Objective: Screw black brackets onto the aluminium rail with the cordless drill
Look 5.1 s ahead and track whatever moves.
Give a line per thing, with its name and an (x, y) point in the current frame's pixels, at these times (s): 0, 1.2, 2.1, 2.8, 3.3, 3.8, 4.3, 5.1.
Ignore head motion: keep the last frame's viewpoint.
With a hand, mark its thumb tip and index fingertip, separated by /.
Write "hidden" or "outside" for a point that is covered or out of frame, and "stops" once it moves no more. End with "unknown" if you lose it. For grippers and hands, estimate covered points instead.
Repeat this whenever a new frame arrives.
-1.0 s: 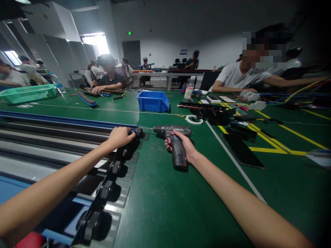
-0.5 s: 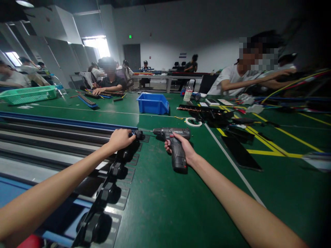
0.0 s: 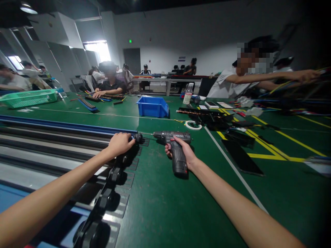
black and red cordless drill: (177, 148) (176, 148) (175, 147) (191, 145) (194, 147) (194, 149) (191, 148) (182, 149)
left hand: (136, 139)/(130, 141) (136, 139)/(130, 142) (136, 139)/(130, 142) (137, 138)/(130, 142) (136, 139)/(130, 142) (136, 139)/(130, 142) (136, 139)/(130, 141) (139, 136)/(136, 136)
right hand: (173, 138)/(169, 143) (170, 137)/(168, 142) (169, 137)/(167, 142) (192, 135)/(185, 138) (199, 139)/(193, 141) (198, 140)/(194, 142) (195, 138)/(187, 140) (184, 138)/(173, 144)

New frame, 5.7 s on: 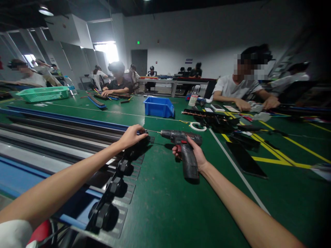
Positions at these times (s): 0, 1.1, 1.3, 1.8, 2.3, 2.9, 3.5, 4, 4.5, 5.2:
left hand: (148, 134)/(146, 133) (143, 134)/(144, 134) (143, 135)/(144, 135) (146, 133)/(145, 127) (143, 131)/(136, 139) (144, 133)/(136, 139) (144, 133)/(137, 138) (144, 133)/(136, 138) (143, 133)/(135, 139) (143, 132)/(133, 137)
right hand: (186, 137)/(176, 143) (184, 138)/(174, 145) (184, 138)/(174, 145) (184, 139)/(176, 146) (181, 139)/(175, 147) (178, 139)/(174, 146) (175, 141)/(173, 146) stops

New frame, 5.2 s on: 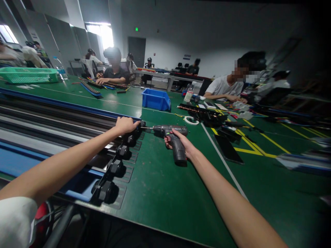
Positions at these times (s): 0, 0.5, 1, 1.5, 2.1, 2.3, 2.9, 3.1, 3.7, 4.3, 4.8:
black and red cordless drill: (176, 141) (176, 139) (179, 140) (184, 133) (181, 133) (180, 133) (180, 133) (182, 133) (180, 132) (178, 133) (175, 132)
left hand: (141, 121)/(131, 125) (141, 122)/(130, 126) (141, 122)/(130, 126) (140, 121)/(131, 126) (143, 124)/(132, 128) (141, 126)/(132, 127) (141, 126)/(133, 127) (143, 125)/(133, 128) (142, 123)/(132, 128) (142, 121)/(131, 128) (123, 116)/(117, 122)
right hand: (171, 130)/(167, 135) (173, 130)/(168, 134) (175, 130)/(170, 134) (187, 128)/(180, 127) (186, 126)/(177, 127) (186, 126)/(177, 127) (183, 127)/(177, 128) (182, 129)/(178, 128) (179, 127)/(175, 129) (174, 130)/(175, 141) (165, 128)/(167, 133)

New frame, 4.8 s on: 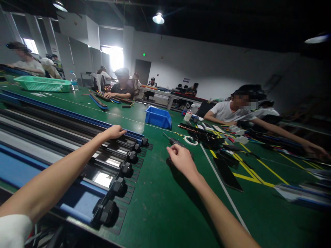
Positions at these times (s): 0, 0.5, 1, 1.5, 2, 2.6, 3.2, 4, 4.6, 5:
right hand: (168, 149)/(169, 153) (146, 147)/(147, 141) (142, 151)/(142, 142) (140, 152)/(139, 146) (141, 148)/(140, 143) (85, 234)/(88, 214) (84, 233)/(93, 216) (86, 232)/(94, 218) (87, 230)/(95, 219) (88, 227)/(95, 219)

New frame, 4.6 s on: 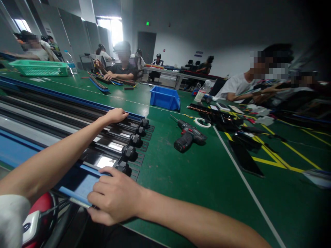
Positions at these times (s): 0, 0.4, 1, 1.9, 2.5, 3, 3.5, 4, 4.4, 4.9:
black bracket with round nut: hidden hidden hidden (130, 157) (153, 138) (157, 139) (157, 137) (171, 125) (175, 123) (175, 124)
right hand: (88, 214)/(98, 201) (89, 211)/(98, 202) (88, 216)/(96, 201) (123, 157)/(123, 152) (148, 139)/(151, 133) (156, 142)/(156, 131) (153, 139)/(154, 134) (168, 124)/(171, 121) (174, 123)/(179, 122) (175, 126)/(177, 124)

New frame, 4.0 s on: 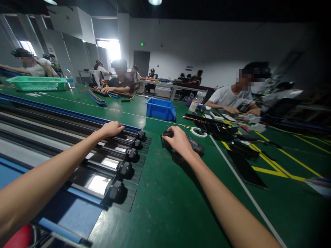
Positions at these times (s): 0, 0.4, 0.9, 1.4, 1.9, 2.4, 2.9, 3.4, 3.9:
black bracket with round nut: (168, 136) (171, 134) (172, 135) (172, 134) (172, 133) (168, 133) (161, 145) (159, 165) (159, 165)
right hand: (164, 136)/(167, 133) (170, 134)/(175, 133) (171, 137)/(173, 135) (171, 137)/(172, 135) (172, 135)/(171, 132) (168, 134)/(167, 130) (157, 142)/(159, 141) (153, 150)/(155, 151) (155, 143)/(155, 144)

